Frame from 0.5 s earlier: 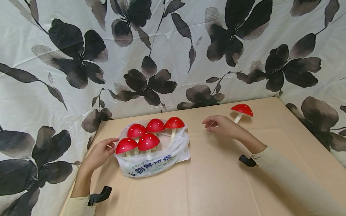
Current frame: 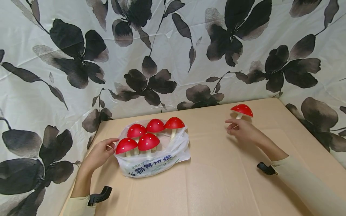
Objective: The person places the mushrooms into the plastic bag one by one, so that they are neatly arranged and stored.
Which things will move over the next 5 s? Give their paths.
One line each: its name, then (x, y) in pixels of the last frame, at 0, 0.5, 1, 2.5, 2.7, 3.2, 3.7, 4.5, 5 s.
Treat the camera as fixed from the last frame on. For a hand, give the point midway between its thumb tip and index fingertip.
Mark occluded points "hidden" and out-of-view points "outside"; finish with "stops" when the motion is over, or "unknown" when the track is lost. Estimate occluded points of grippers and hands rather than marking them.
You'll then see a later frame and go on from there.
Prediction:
red-capped toy mushroom with white stem: (241, 112) (241, 111) (238, 110) (192, 104) (183, 105) (166, 115) (160, 120) (161, 127) (163, 130)
right hand: (226, 128) (233, 125) (232, 121) (191, 118) (184, 119) (167, 130) (161, 133) (164, 141) (167, 143)

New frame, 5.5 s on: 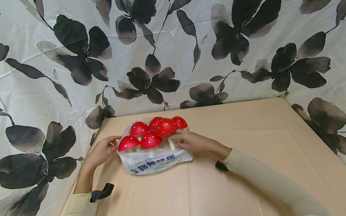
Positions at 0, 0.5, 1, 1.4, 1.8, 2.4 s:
red-capped toy mushroom with white stem: (167, 129) (167, 129) (167, 129) (171, 132) (172, 136) (172, 139)
right hand: (170, 143) (175, 128) (168, 126) (171, 131) (173, 134) (170, 136)

